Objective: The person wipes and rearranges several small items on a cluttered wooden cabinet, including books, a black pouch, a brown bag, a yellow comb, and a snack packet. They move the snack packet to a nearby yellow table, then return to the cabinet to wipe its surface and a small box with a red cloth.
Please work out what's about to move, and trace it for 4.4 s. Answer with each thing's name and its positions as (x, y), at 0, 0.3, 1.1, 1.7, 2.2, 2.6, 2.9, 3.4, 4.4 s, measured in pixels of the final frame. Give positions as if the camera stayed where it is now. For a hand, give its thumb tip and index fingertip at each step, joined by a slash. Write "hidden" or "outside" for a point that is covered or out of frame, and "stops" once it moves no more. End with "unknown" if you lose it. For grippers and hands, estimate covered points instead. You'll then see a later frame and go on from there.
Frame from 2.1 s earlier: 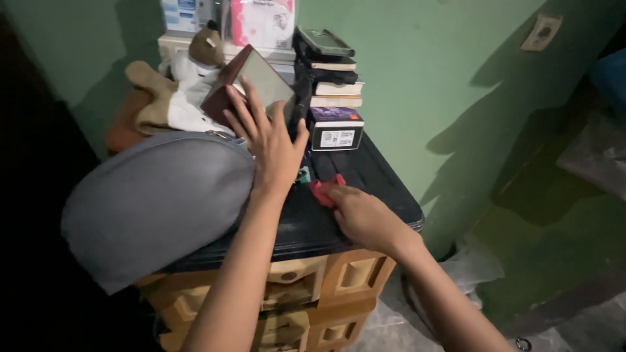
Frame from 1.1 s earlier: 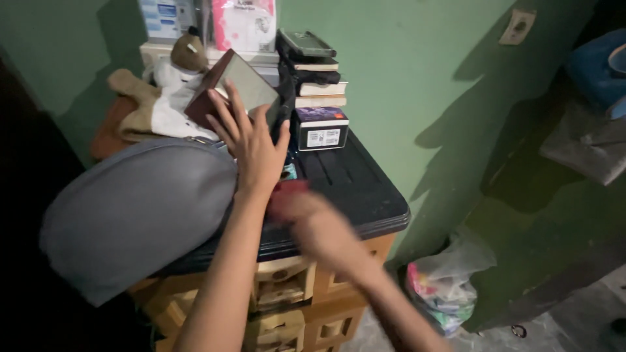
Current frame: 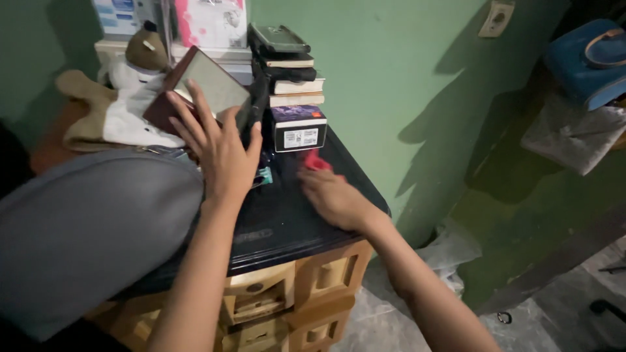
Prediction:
red cloth: (315, 162) (335, 139) (327, 142) (331, 136) (333, 131) (290, 192) (330, 180) (263, 203) (349, 164)
brown box with cream lid: (197, 93) (198, 92) (199, 91) (212, 90) (204, 86) (203, 85) (200, 87) (199, 89) (204, 88)
right hand: (312, 191)/(305, 175) (321, 166)/(322, 148) (337, 141)/(325, 145) (316, 119)/(314, 108) (338, 146)/(329, 142) (312, 236)/(294, 205) (343, 217)/(332, 197) (261, 240)/(256, 215) (344, 188)/(341, 170)

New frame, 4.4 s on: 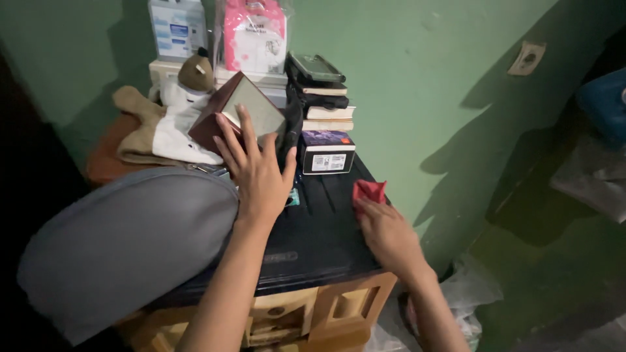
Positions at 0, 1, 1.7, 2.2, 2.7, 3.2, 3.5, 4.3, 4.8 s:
red cloth: (369, 194) (331, 210) (390, 189) (362, 167) (347, 134) (363, 147) (376, 157) (402, 197) (285, 90)
brown box with cream lid: (238, 115) (237, 116) (238, 114) (242, 116) (243, 108) (251, 101) (245, 99) (247, 106) (241, 112)
left hand: (294, 149)/(271, 135) (292, 151)/(271, 137) (293, 149)/(271, 136) (296, 150)/(274, 137) (295, 145)/(273, 130) (300, 138)/(280, 123) (302, 135)/(279, 122) (314, 140)/(276, 111) (294, 150)/(257, 105)
right hand: (363, 217)/(360, 199) (338, 241)/(320, 216) (392, 215)/(378, 207) (358, 189)/(353, 172) (348, 143)/(340, 143) (339, 145)/(335, 129) (379, 176)/(366, 161) (415, 202)/(404, 197) (264, 150)/(277, 96)

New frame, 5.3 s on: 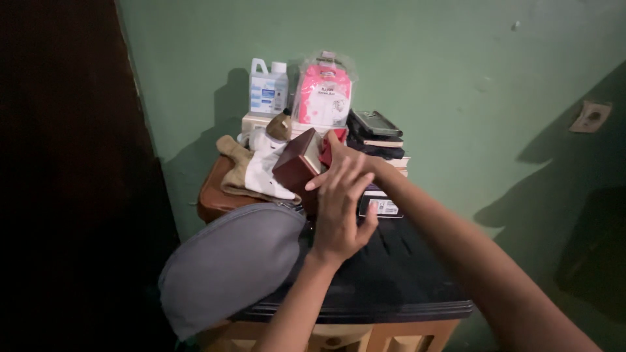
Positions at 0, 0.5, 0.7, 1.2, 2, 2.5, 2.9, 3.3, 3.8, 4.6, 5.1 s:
red cloth: (332, 144) (356, 112) (397, 97) (441, 199) (422, 184) (436, 172) (447, 156) (465, 214) (473, 181) (463, 163) (412, 165)
brown box with cream lid: (301, 164) (325, 128) (360, 111) (409, 232) (386, 208) (392, 206) (410, 212) (410, 211) (420, 201) (417, 206) (417, 214)
left hand: (375, 203)/(369, 173) (391, 229)/(397, 209) (354, 238)/(351, 219) (362, 216)/(423, 225) (361, 200)/(404, 196) (366, 199)/(408, 205) (374, 206)/(416, 203) (364, 211)/(405, 205) (420, 211)/(400, 190) (425, 233)/(390, 192) (426, 234)/(389, 196)
right hand: (312, 189)/(331, 138) (329, 140)/(351, 107) (368, 124)/(387, 86) (427, 271)/(427, 200) (407, 218)/(404, 184) (419, 196)/(414, 169) (433, 180)/(428, 159) (445, 212)/(429, 211) (466, 183)/(443, 188) (440, 180)/(439, 168) (410, 187)/(396, 176)

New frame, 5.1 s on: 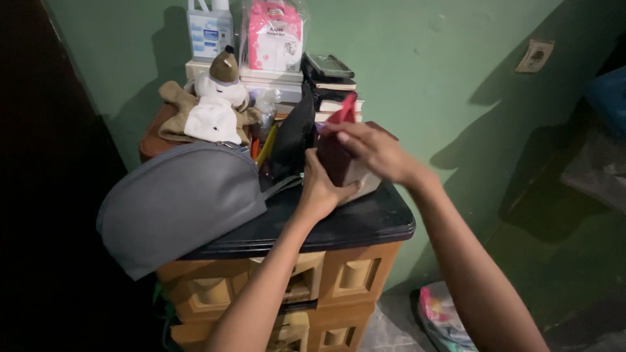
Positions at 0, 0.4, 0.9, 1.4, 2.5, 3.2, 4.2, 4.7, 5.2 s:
red cloth: (342, 114) (336, 116) (369, 114) (330, 124) (393, 130) (305, 121) (381, 132) (388, 125) (300, 129)
left hand: (362, 183)/(324, 150) (359, 181)/(322, 151) (356, 180)/(318, 147) (358, 183)/(322, 149) (365, 185)/(331, 147) (354, 184)/(338, 145) (359, 174)/(332, 100) (352, 174)/(319, 140) (350, 179)/(327, 137)
right hand: (341, 137)/(328, 128) (331, 137)/(328, 132) (362, 112)/(357, 121) (334, 135)/(327, 129) (393, 127)/(376, 127) (311, 151)/(306, 141) (358, 171)/(355, 128) (397, 127)/(377, 130) (317, 152)/(304, 137)

